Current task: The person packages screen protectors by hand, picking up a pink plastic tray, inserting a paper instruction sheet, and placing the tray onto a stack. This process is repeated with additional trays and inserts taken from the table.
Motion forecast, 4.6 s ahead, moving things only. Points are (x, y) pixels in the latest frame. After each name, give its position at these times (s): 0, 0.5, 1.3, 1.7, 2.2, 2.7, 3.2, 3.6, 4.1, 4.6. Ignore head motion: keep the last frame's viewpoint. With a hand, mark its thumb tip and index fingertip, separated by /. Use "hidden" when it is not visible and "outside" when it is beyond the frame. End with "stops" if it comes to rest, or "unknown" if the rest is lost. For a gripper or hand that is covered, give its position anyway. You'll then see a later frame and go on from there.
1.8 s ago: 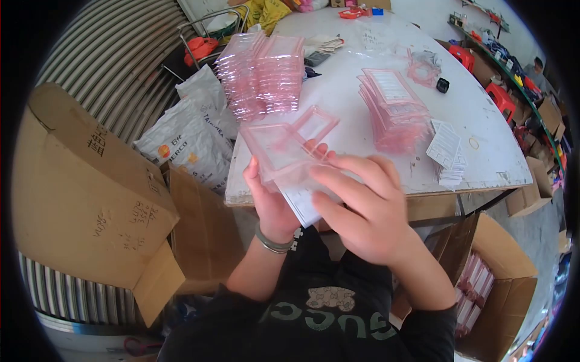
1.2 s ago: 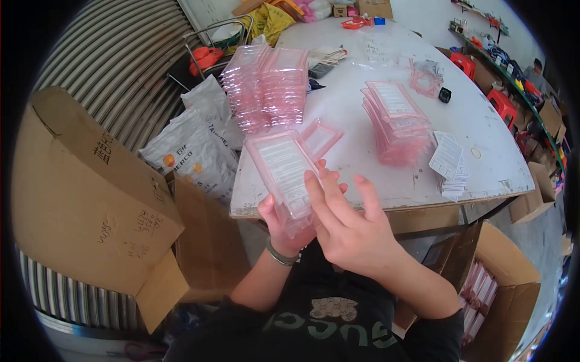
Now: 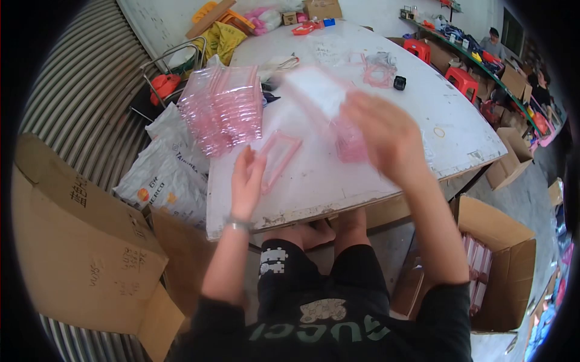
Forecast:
pink clear plastic tray: (317, 95) (344, 96) stops
paper instruction sheet: (317, 91) (343, 95) stops
pink clear plastic tray: (277, 158) (275, 171) (269, 192) (263, 194) (247, 192) (246, 185) (269, 185) (253, 187) (246, 190) (242, 189)
paper instruction sheet: (406, 144) (406, 144) (406, 144) (406, 144) (406, 144) (406, 144) (406, 144) (407, 143) (371, 148) (291, 220)
left hand: (262, 159)/(249, 146) (267, 175)/(250, 163) (235, 182)/(274, 167) (229, 189)/(263, 171) (229, 198)/(253, 168) (230, 203)/(261, 162) (240, 195)/(271, 170) (209, 184)/(245, 169) (218, 184)/(258, 172) (220, 186)/(257, 167)
right hand: (366, 130)/(348, 109) (329, 181)/(327, 167) (302, 202)/(303, 184) (288, 223)/(290, 206) (268, 258)/(269, 205) (263, 265)/(261, 200) (269, 252)/(267, 210) (404, 162)/(406, 154) (443, 180)/(442, 168) (326, 230)/(322, 217)

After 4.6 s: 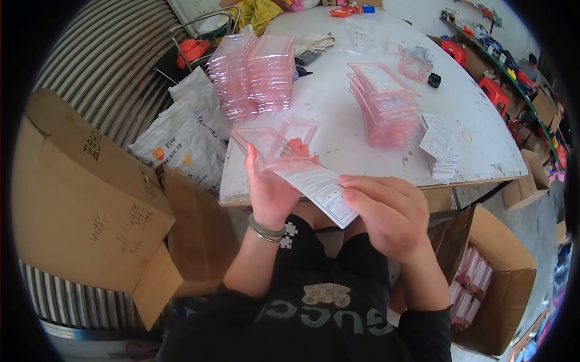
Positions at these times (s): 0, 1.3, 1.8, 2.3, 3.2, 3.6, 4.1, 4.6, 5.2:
pink clear plastic tray: (270, 151) (279, 157) (278, 156) (268, 143) (380, 71) stops
paper instruction sheet: (319, 190) (281, 153) (279, 151) (269, 141) (380, 70) stops
pink clear plastic tray: (298, 135) (298, 135) (298, 135) (298, 135) (283, 145) (286, 153) (280, 152) (266, 158) (252, 150)
left hand: (243, 149)/(286, 134) (249, 168)/(299, 139) (245, 170)/(291, 137) (239, 156)/(285, 130) (271, 146)/(292, 132) (257, 140)/(297, 136) (249, 146)/(282, 134) (249, 156)/(266, 139) (235, 160)/(257, 127)
right hand: (352, 208)/(352, 193) (314, 198)/(317, 183) (313, 206)/(309, 191) (300, 197)/(285, 170) (308, 181)/(306, 160) (316, 184)/(316, 164) (307, 174)/(314, 166) (298, 188)/(301, 169) (279, 222)/(275, 171)

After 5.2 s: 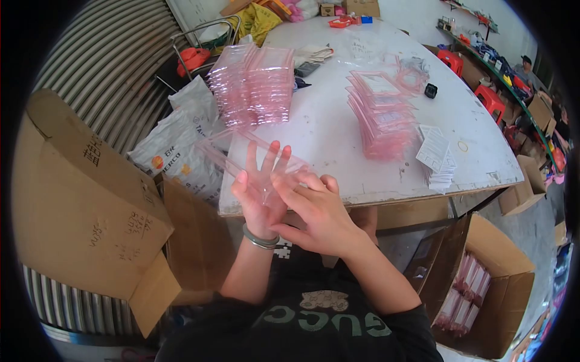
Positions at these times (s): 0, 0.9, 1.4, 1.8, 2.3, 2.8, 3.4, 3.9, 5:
pink clear plastic tray: (254, 163) (265, 162) (264, 165) (274, 168) (269, 170) (252, 165) (256, 166) (260, 162) (250, 168)
left hand: (236, 172)/(258, 140) (246, 175)/(284, 144) (237, 154)/(274, 153) (246, 155)/(284, 155) (243, 163)/(288, 154) (234, 181)/(277, 143) (242, 176)/(284, 148) (240, 165)/(285, 149) (219, 158)/(263, 149)
right hand: (279, 233)/(276, 183) (278, 237)/(274, 193) (428, 162)/(437, 148) (432, 168)/(435, 166) (293, 210)/(295, 189) (281, 243)/(276, 191) (277, 247)/(270, 190) (263, 242)/(265, 185) (447, 170)/(445, 163)

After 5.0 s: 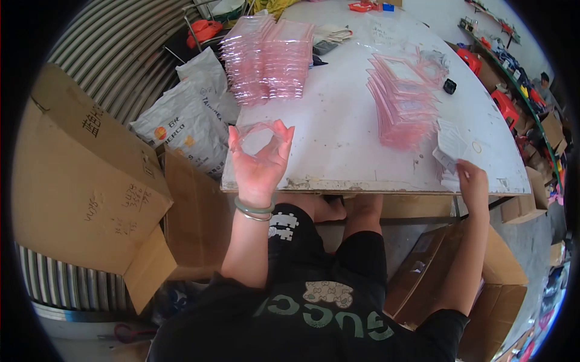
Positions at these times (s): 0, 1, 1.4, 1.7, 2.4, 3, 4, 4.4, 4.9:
pink clear plastic tray: (259, 142) (277, 141) (286, 144) (288, 142) (297, 134) (398, 41) (402, 68) stops
paper instruction sheet: (451, 148) (322, 189) (313, 187) (302, 167) (299, 134) (400, 36) (402, 67) stops
pink clear plastic tray: hidden hidden hidden hidden hidden hidden (296, 32) (310, 32) (316, 158)
left hand: (227, 130)/(275, 124) (245, 129)/(291, 126) (250, 133)/(304, 121) (252, 136)/(305, 114) (263, 151)/(318, 123) (312, 139)/(323, 126) (291, 43)/(293, 42) (290, 71)/(305, 52) (293, 159)/(281, 149)
right hand: (462, 169)/(461, 161) (366, 206)/(363, 183) (351, 205)/(348, 181) (337, 204)/(339, 185) (326, 188)/(324, 169) (449, 99)/(439, 72) (367, 220)/(370, 219) (337, 235)/(338, 229) (312, 207)/(313, 188)

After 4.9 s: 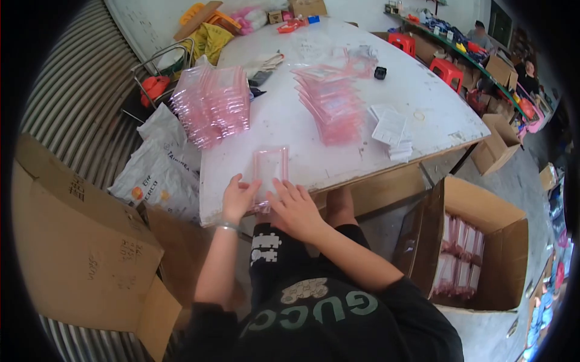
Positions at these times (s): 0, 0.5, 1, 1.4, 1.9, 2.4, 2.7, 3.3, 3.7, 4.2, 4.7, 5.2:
pink clear plastic tray: (270, 175) (239, 187) (248, 179) (234, 181) (221, 181) (228, 176) (228, 180) (229, 171) (215, 178) (219, 178) (239, 174) (237, 172)
paper instruction sheet: (390, 127) (390, 127) (390, 127) (390, 127) (390, 127) (390, 127) (390, 127) (390, 127) (390, 127) (391, 131) (260, 189) (260, 197)
left hand: (253, 182)/(242, 177) (212, 178)/(252, 168) (224, 174)/(259, 162) (215, 179)/(246, 167) (207, 190)/(233, 165) (211, 192)/(240, 157) (208, 196)/(238, 158) (216, 173)/(244, 164) (190, 174)/(219, 161) (195, 176)/(223, 162) (212, 173)/(248, 163) (212, 173)/(255, 158)
right hand: (277, 215)/(273, 198) (268, 201)/(263, 182) (279, 191)/(279, 182) (256, 212)/(251, 188) (254, 241)/(239, 199) (246, 248)/(235, 186) (247, 253)/(231, 196) (242, 237)/(234, 193) (381, 151)/(388, 126) (414, 133)/(411, 124) (295, 193)/(282, 177) (292, 206)/(281, 189)

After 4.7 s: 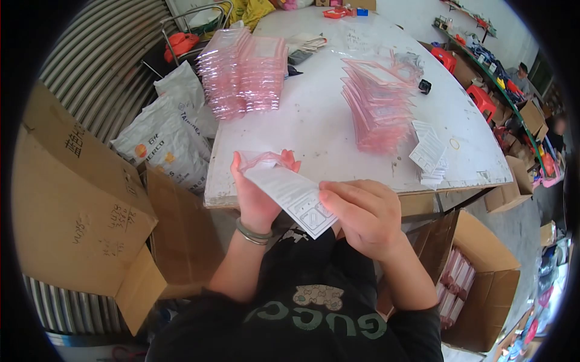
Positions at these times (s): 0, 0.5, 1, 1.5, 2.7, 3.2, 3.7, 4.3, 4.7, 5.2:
pink clear plastic tray: (263, 163) (263, 162) (271, 167) (273, 175) (270, 173) (386, 43) (382, 70) stops
paper instruction sheet: (295, 196) (294, 208) (277, 183) (275, 177) (269, 167) (388, 41) (382, 69) stops
pink clear plastic tray: hidden hidden hidden hidden hidden hidden (266, 50) (293, 149) (253, 166) (249, 179)
left hand: (232, 155)/(277, 153) (234, 157)/(290, 151) (236, 172)/(299, 153) (238, 183)/(290, 155) (233, 189)/(291, 152) (273, 140)/(278, 124) (267, 60)/(269, 53) (309, 228)/(310, 170) (227, 169)/(270, 147) (218, 173)/(258, 154)
right hand: (335, 211)/(329, 193) (329, 227)/(325, 207) (308, 217)/(308, 200) (296, 232)/(294, 207) (302, 231)/(301, 207) (419, 82)/(411, 58) (374, 170)/(375, 146) (320, 161)/(311, 142) (296, 185)/(310, 160) (287, 212)/(286, 195)

